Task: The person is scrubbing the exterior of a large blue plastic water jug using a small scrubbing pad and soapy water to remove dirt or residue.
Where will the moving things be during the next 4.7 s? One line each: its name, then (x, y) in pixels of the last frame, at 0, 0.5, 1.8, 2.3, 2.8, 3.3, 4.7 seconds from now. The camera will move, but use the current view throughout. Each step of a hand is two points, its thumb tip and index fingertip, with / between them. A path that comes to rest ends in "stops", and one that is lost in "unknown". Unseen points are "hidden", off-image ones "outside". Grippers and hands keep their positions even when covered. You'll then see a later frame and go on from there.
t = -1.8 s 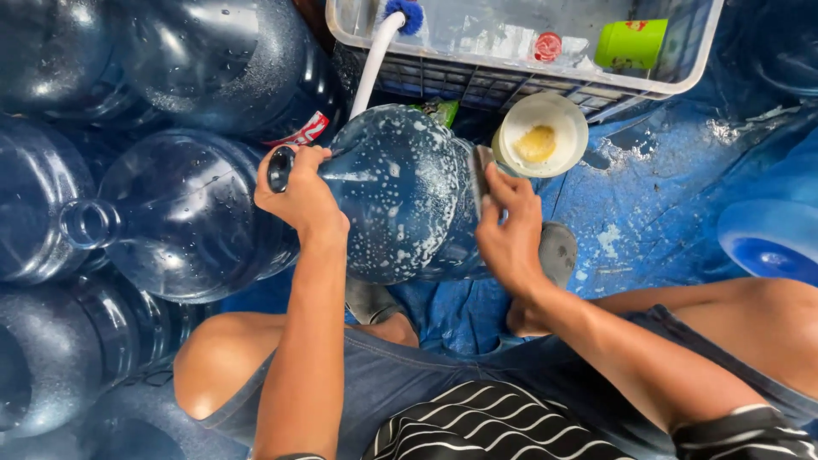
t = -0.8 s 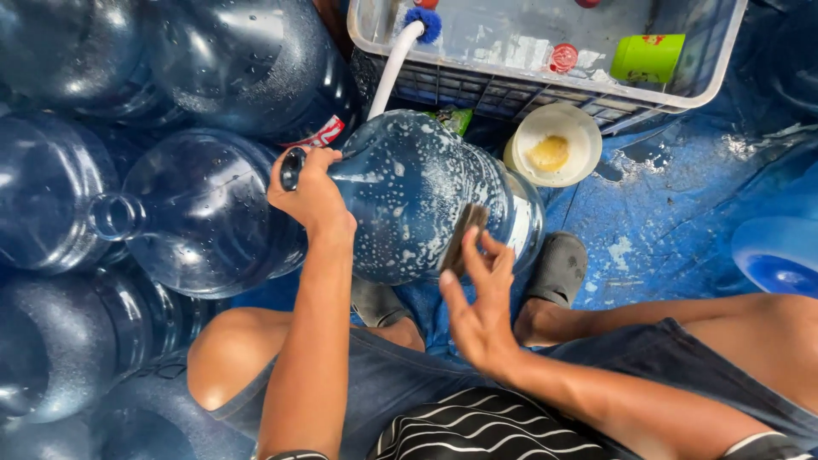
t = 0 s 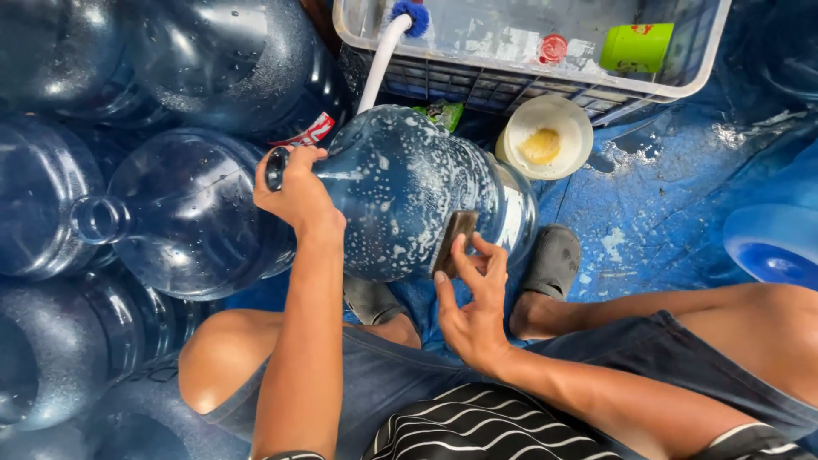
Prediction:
small dark scrubbing pad: (454, 243) (472, 203) (479, 210) (488, 162) (490, 197) (494, 184) (474, 178)
left hand: (321, 149)/(298, 152) (324, 153)/(302, 154) (336, 152)/(318, 154) (348, 155)/(329, 155) (340, 151)/(321, 151) (346, 157)/(325, 155) (350, 160)/(330, 154)
right hand: (446, 264)/(458, 225) (463, 238)/(472, 205) (480, 230)/(487, 196) (496, 194)/(494, 165) (489, 222)/(489, 188) (500, 215)/(498, 182) (481, 204)/(479, 172)

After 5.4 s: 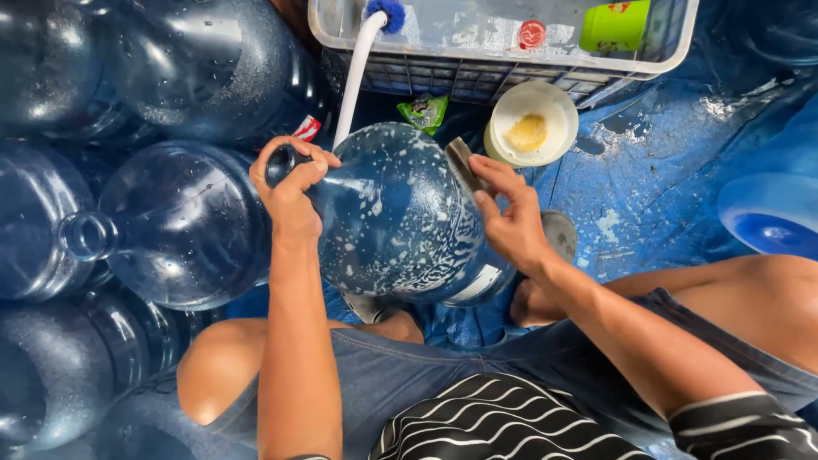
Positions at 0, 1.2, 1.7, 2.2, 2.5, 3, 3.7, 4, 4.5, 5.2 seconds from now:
soapy blue water jug: (399, 212) (396, 198) (395, 197) (402, 192) (401, 197) (397, 195) (405, 212) (408, 215) (405, 198) (403, 198)
small dark scrubbing pad: (461, 165) (520, 115) (463, 165) (449, 215) (469, 163) (455, 191) (472, 166) (477, 169) (467, 220) (454, 219)
left hand: (328, 168)/(308, 160) (308, 155)/(286, 155) (310, 161)/(289, 160) (303, 157)/(282, 156) (313, 158)/(291, 155) (308, 162)/(287, 157) (335, 168)/(315, 161) (343, 169)/(325, 160) (301, 161)/(283, 158) (298, 163)/(281, 158)
right hand: (478, 192)/(471, 157) (536, 129)/(536, 108) (459, 203)/(467, 173) (437, 243)/(450, 210) (463, 192)/(468, 174) (450, 218)/(457, 200) (473, 192)/(476, 175) (484, 192)/(486, 173) (460, 242)/(467, 220) (453, 244)/(457, 220)

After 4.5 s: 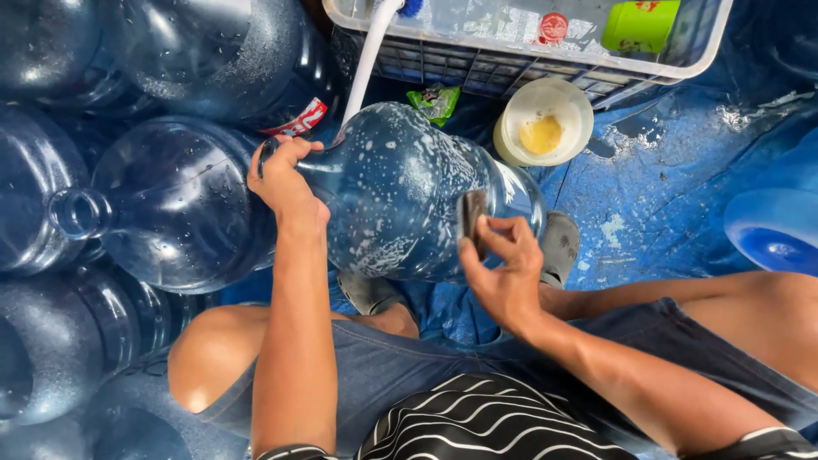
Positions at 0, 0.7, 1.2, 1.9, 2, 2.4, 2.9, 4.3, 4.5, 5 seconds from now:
small dark scrubbing pad: (472, 218) (458, 216) (451, 212) (437, 251) (449, 241) (441, 238) (446, 231) (479, 183) (474, 173) (490, 173)
right hand: (463, 240)/(472, 218) (455, 241)/(461, 218) (460, 238)/(456, 217) (439, 245)/(448, 241) (442, 234)/(455, 231) (438, 234)/(454, 217) (436, 231)/(454, 208) (472, 204)/(474, 185) (469, 194)/(473, 175) (481, 188)/(484, 168)

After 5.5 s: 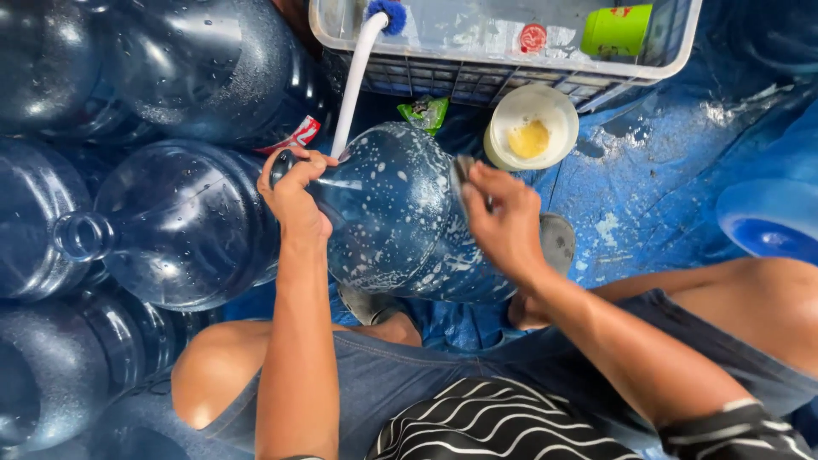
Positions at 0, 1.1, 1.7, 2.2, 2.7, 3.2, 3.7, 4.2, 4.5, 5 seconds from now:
small dark scrubbing pad: (461, 175) (466, 164) (456, 180) (467, 222) (467, 173) (466, 257) (464, 230) (491, 165) (487, 173) (461, 180)
left hand: (321, 165)/(306, 159) (308, 162)/(292, 158) (303, 163)/(288, 161) (299, 164)/(285, 163) (302, 164)/(285, 161) (299, 163)/(283, 163) (319, 167)/(302, 160) (331, 206)/(310, 181) (337, 181)/(309, 134) (312, 153)/(291, 157)
right hand: (467, 187)/(467, 167) (463, 188)/(467, 165) (448, 198)/(455, 184) (463, 222)/(465, 206) (467, 194)/(468, 179) (458, 262)/(468, 244) (464, 235)/(468, 214) (491, 181)/(493, 164) (485, 191)/(487, 171) (462, 199)/(467, 178)

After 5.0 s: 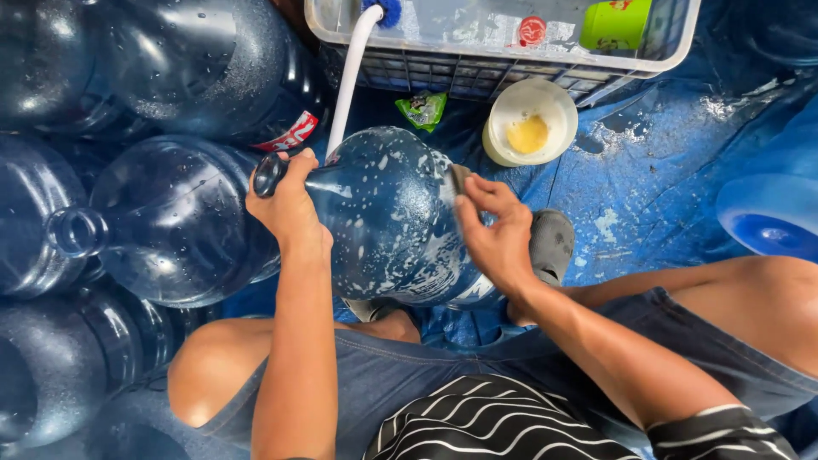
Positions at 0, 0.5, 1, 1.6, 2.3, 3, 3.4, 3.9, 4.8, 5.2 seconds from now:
soapy blue water jug: (399, 215) (397, 198) (396, 204) (400, 214) (393, 209) (399, 212) (400, 207) (395, 193) (390, 200) (385, 195)
small dark scrubbing pad: (459, 180) (470, 215) (469, 227) (464, 168) (447, 192) (436, 212) (552, 110) (535, 111) (434, 195) (420, 207)
left hand: (309, 154)/(288, 158) (305, 169)/(282, 158) (306, 171)/(287, 163) (340, 177)/(322, 162) (316, 156)/(285, 148) (315, 161)/(288, 153) (329, 186)/(292, 170) (291, 158)/(259, 154) (295, 165)/(268, 165) (290, 164)/(264, 164)
right hand: (460, 199)/(464, 178) (467, 217)/(479, 197) (463, 235)/(470, 214) (466, 186)/(463, 166) (458, 212)/(454, 189) (444, 225)/(441, 207) (552, 129)/(552, 109) (532, 129)/(530, 113) (449, 215)/(438, 196) (441, 224)/(425, 209)

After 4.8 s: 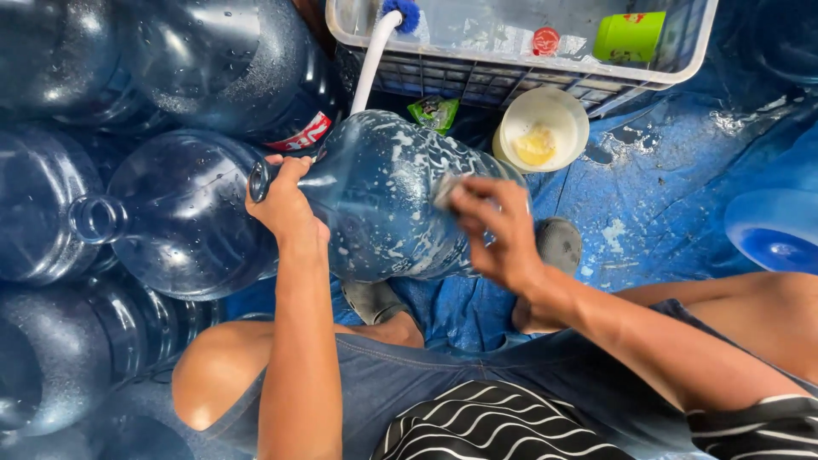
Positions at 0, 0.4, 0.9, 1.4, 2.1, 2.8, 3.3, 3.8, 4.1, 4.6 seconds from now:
soapy blue water jug: (401, 197) (397, 192) (402, 190) (402, 194) (406, 214) (399, 214) (393, 207) (395, 213) (398, 217) (401, 220)
small dark scrubbing pad: (447, 193) (434, 204) (446, 229) (447, 227) (477, 179) (469, 186) (436, 208) (459, 188) (469, 187) (460, 221)
left hand: (309, 158)/(283, 156) (305, 157)/(279, 155) (310, 157)/(287, 156) (318, 166)/(293, 158) (336, 182)/(312, 163) (323, 162)/(291, 152) (310, 159)/(277, 148) (315, 161)/(287, 151) (328, 167)/(297, 153) (335, 171)/(305, 154)
right hand: (461, 213)/(452, 194) (453, 221)/(439, 206) (437, 241)/(444, 216) (443, 233)/(451, 203) (478, 210)/(474, 175) (468, 218)/(464, 192) (459, 231)/(440, 213) (467, 218)/(459, 188) (472, 216)/(468, 182) (448, 245)/(460, 207)

